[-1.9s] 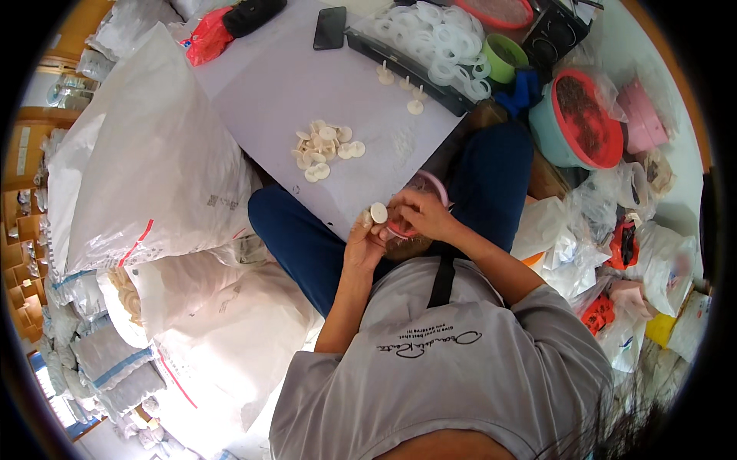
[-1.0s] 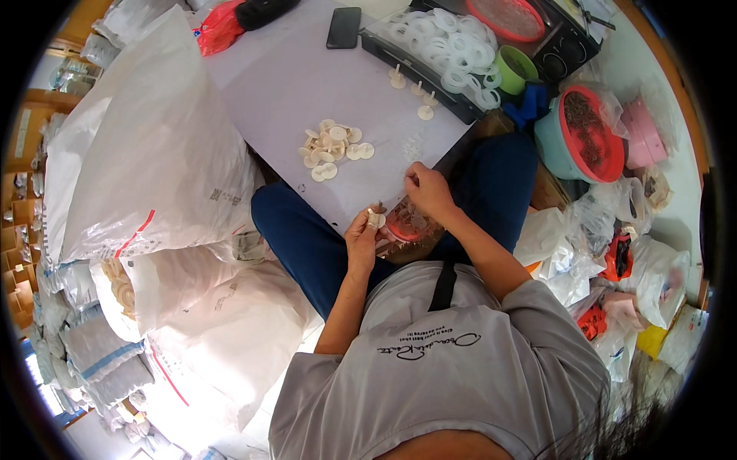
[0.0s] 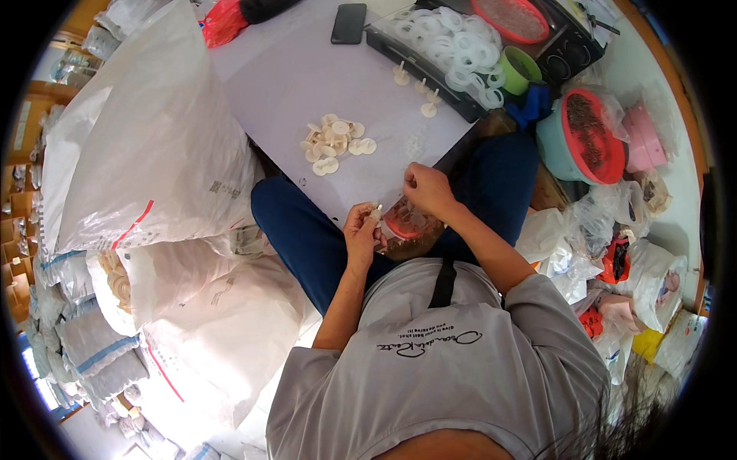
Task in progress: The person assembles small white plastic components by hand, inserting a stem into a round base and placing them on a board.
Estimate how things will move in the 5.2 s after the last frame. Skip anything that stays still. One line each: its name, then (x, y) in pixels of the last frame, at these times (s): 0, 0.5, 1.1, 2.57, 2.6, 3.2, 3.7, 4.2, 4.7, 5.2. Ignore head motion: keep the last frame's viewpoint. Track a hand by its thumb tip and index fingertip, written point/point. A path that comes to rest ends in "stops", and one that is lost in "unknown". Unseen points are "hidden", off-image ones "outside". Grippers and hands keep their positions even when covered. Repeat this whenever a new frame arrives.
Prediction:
white plastic disc with stem: (375, 216) (383, 221) (383, 231) hidden hidden hidden hidden hidden hidden hidden
white plastic disc with stem: (320, 168) (320, 168) (320, 168) (317, 169) (314, 171) (361, 196) (383, 217) (382, 222) (380, 232) (385, 223)
left hand: (377, 214)/(376, 207) (383, 220)/(382, 215) (383, 228)/(384, 228) (324, 177)/(311, 167) (323, 176)/(311, 166) (355, 196)/(356, 182) (381, 216)/(380, 209) (381, 218)/(381, 214) (380, 230)/(384, 228) (382, 221)/(384, 213)
right hand: (407, 185)/(411, 182) (393, 218)/(395, 215) (395, 233)/(395, 230) (404, 178)/(408, 175) (404, 179)/(408, 175) (397, 196)/(399, 192) (392, 212)/(394, 209) (391, 219)/(394, 217) (394, 233)/(393, 232) (396, 221)/(396, 219)

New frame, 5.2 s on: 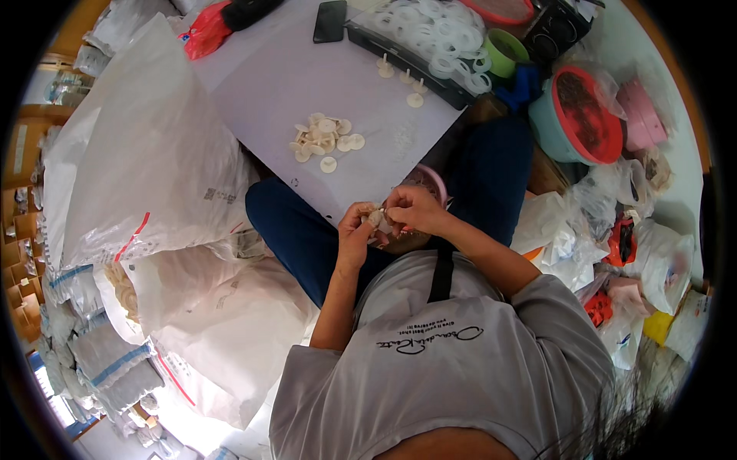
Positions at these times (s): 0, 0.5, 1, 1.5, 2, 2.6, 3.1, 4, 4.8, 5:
white plastic disc with stem: (377, 217) (380, 222) (380, 225) (380, 237) (384, 217) hidden hidden hidden hidden hidden
white plastic disc with stem: (328, 164) (328, 164) (328, 164) (328, 164) (328, 164) (328, 164) (332, 166) (367, 205) (374, 214) (373, 216)
left hand: (375, 215)/(377, 208) (381, 218)/(383, 213) (383, 225)/(386, 216) (384, 236)/(386, 233) (385, 216)/(388, 215) (381, 207)/(368, 197) (332, 166)/(326, 161) (368, 202)/(366, 197) (377, 212)/(377, 208) (376, 214)/(376, 211)
right hand: (389, 214)/(390, 213) (388, 217)/(391, 213) (393, 221)/(394, 217) (394, 234)/(395, 232) (393, 222)/(393, 223) (406, 165)/(410, 163) (402, 165)/(405, 162) (398, 172)/(401, 168) (385, 211)/(387, 207) (386, 215)/(387, 212)

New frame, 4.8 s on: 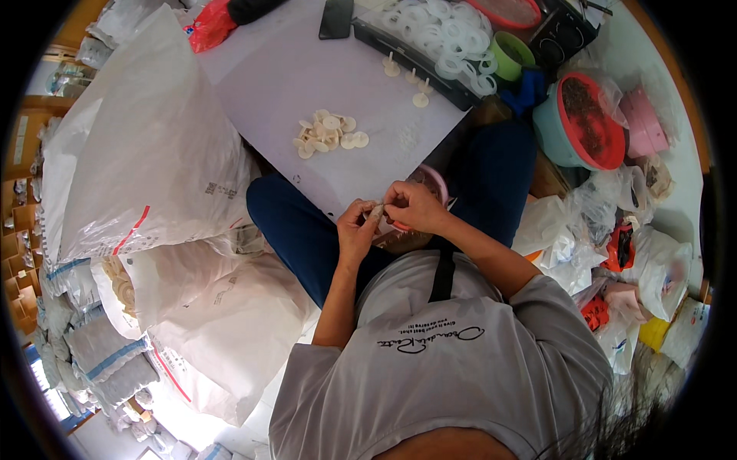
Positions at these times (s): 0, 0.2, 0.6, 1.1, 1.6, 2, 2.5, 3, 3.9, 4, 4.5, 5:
white plastic disc with stem: (377, 213) (375, 215) (374, 217) (375, 219) (378, 226) (391, 220) hidden hidden hidden hidden hidden hidden
white plastic disc with stem: (348, 141) (348, 141) (348, 141) (348, 141) (348, 141) (348, 141) (349, 143) (348, 164) (378, 208) stops
left hand: (379, 211)/(379, 207) (378, 212)/(378, 210) (375, 216)/(376, 211) (377, 216)/(377, 214) (378, 219)/(379, 217) (389, 219)/(389, 212) (358, 157)/(347, 145) (348, 167)/(344, 159) (380, 207)/(379, 202) stops
right hand: (387, 210)/(389, 207) (388, 214)/(389, 211) (386, 214)/(387, 211) (387, 218)/(387, 214) (384, 224)/(384, 223) (407, 185)/(408, 183) (401, 167)/(406, 164) (401, 173)/(406, 169) (389, 203)/(391, 201) stops

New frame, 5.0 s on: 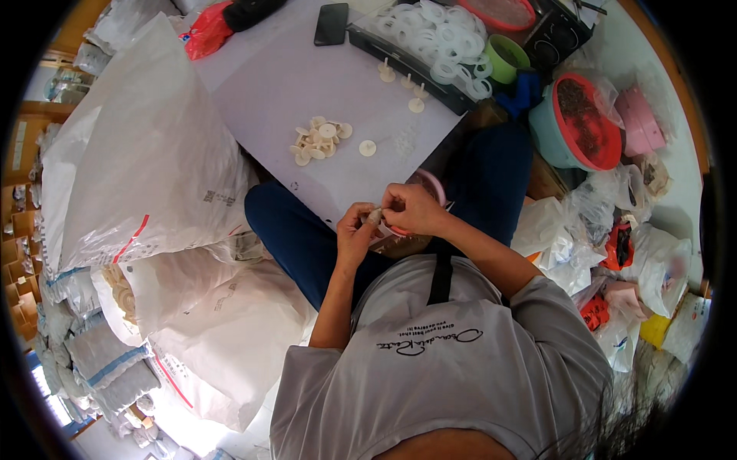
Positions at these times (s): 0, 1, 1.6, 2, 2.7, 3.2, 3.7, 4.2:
white plastic disc with stem: (367, 147) (367, 147) (367, 147) (367, 147) (364, 173) (372, 206) (375, 212) (374, 226)
left hand: (377, 215)/(377, 209) (380, 220)/(381, 217) (385, 219)/(384, 215) (391, 209)/(384, 199) (358, 177)/(359, 167) (373, 205)/(372, 199) (377, 212)/(377, 208) (373, 223)/(374, 217)
right hand: (387, 213)/(388, 210) (386, 223)/(385, 222) (409, 165)/(412, 163) (407, 166)/(410, 162) (406, 171)/(408, 168) (386, 202)/(386, 199) (387, 211)/(388, 208) (385, 224)/(385, 222)

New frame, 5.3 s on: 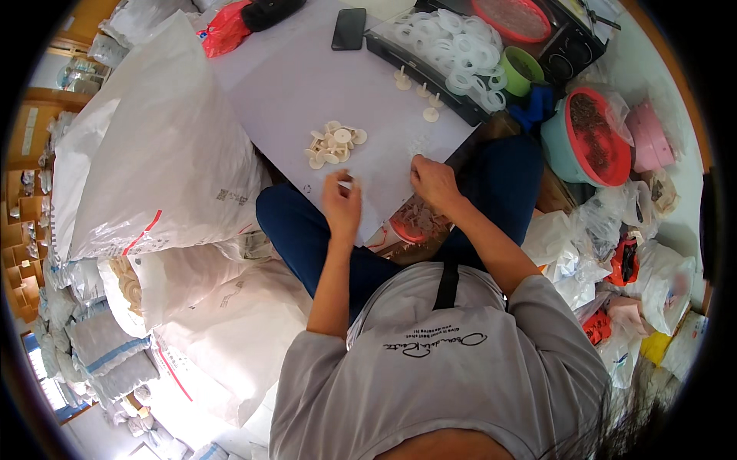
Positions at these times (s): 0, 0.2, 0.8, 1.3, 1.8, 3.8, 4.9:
white plastic disc with stem: hidden hidden (346, 161) (361, 172) (362, 175) (387, 226) hidden
left hand: (360, 183)/(349, 174) (339, 162)/(325, 156) (350, 171)/(343, 164) (366, 188)/(355, 181) (360, 179)/(356, 165) (391, 224)/(391, 221) (365, 175)/(350, 167)
right hand: (415, 172)/(419, 169) (415, 173)/(419, 170) (417, 177)/(421, 173) (420, 176)/(423, 172) (415, 179)/(419, 175) (394, 227)/(394, 228) (419, 176)/(424, 171)

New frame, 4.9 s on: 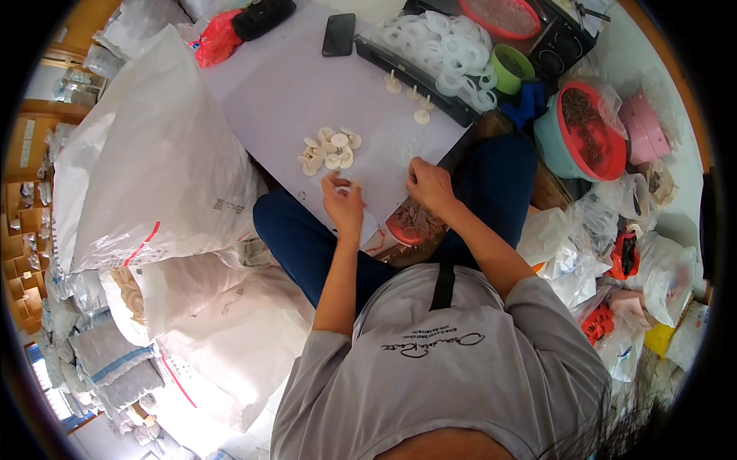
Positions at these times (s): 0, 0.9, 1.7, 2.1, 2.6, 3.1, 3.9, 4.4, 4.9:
white plastic disc with stem: (333, 161) (337, 165) (358, 201) (382, 215) (382, 222) (381, 233) (390, 229) (424, 228) hidden
white plastic disc with stem: hidden hidden (420, 126) (420, 126) (420, 126) (420, 126) (423, 126) (422, 133) (380, 216)
left hand: (358, 180)/(343, 172) (342, 179)/(331, 169) (363, 201)/(358, 196) (382, 214)/(381, 210) (384, 220)/(384, 216) (378, 228)/(378, 226) (387, 227)/(384, 222) (401, 223)/(393, 210) (379, 214)/(378, 207)
right hand: (412, 178)/(417, 174) (411, 181)/(415, 175) (406, 189)/(407, 185) (392, 213)/(394, 210) (392, 219)/(394, 217) (392, 232)/(391, 230) (424, 140)/(431, 128) (424, 136)/(428, 127) (410, 181)/(412, 178)

